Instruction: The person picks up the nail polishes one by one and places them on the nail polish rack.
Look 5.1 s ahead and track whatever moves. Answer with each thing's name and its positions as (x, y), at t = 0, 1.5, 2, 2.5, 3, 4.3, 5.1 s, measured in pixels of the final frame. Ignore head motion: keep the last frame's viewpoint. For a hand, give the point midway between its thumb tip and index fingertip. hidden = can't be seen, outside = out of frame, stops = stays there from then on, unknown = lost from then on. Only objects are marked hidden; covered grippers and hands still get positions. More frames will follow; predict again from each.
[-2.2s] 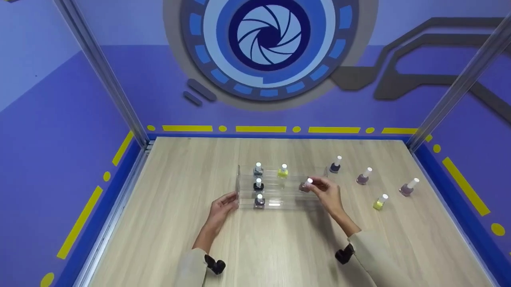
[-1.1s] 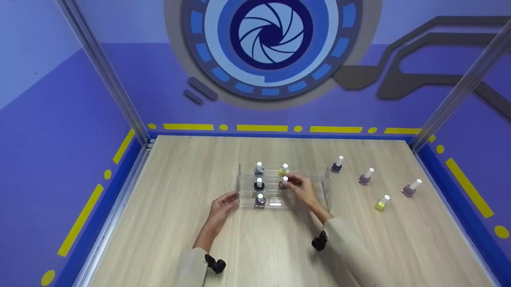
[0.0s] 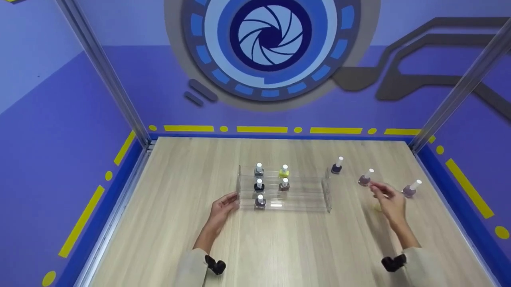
yellow nail polish bottle: (379, 206) (373, 201) (357, 190) (332, 189) (311, 192) (284, 203) (284, 203)
right hand: (374, 188) (380, 198) (362, 188) (336, 187) (314, 190) (286, 201) (304, 196)

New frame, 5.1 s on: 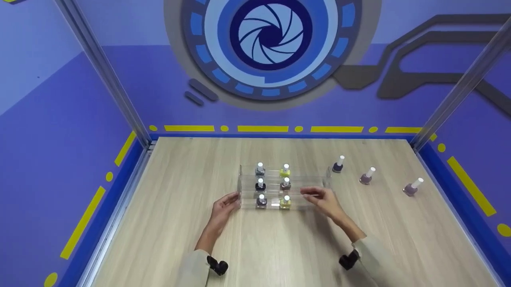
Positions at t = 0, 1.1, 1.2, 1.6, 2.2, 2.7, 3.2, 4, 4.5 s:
light purple nail polish bottle: (412, 188) (412, 188) (412, 188) (412, 188) (412, 188) (412, 187) (412, 189) (414, 188) (388, 172)
right hand: (306, 196) (419, 177) (427, 178) (431, 184) (422, 184) (417, 183) (417, 188) (418, 185) (395, 168)

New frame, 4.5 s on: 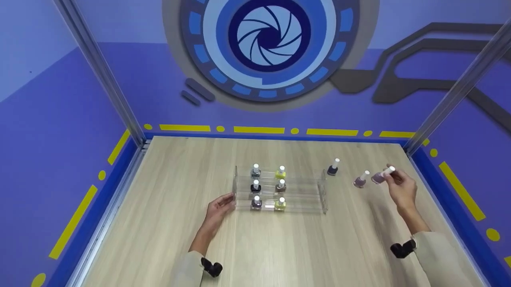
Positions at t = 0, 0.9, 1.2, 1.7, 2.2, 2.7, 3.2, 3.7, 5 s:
light purple nail polish bottle: (382, 175) (335, 165) (329, 164) (312, 167) (305, 170) stops
right hand: (388, 172) (341, 161) (334, 161) (317, 166) (309, 169) (310, 171) (324, 170) (363, 170) (363, 178)

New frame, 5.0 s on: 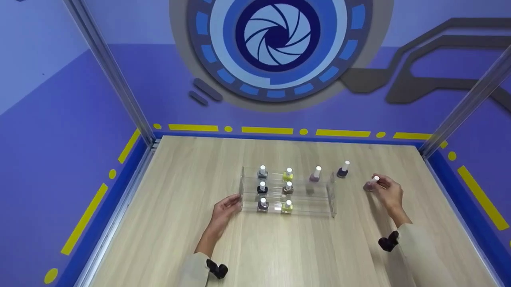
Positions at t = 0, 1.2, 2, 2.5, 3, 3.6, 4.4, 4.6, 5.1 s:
light purple nail polish bottle: (371, 184) (363, 194) (347, 185) (328, 185) (318, 188) stops
right hand: (374, 182) (367, 191) (350, 183) (333, 184) (322, 188) (319, 190) (349, 184) (353, 183) (353, 176)

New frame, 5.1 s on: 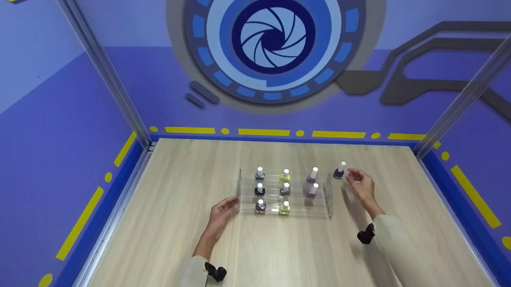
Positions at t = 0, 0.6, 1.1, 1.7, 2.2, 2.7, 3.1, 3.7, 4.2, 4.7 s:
dark purple nail polish bottle: (339, 171) (339, 171) (339, 172) (342, 185) (353, 182) (345, 181) (331, 186) (318, 199) (315, 206) (313, 207)
right hand: (350, 176) (345, 167) (342, 170) (347, 181) (357, 178) (349, 178) (335, 185) (320, 198) (318, 206) (316, 207)

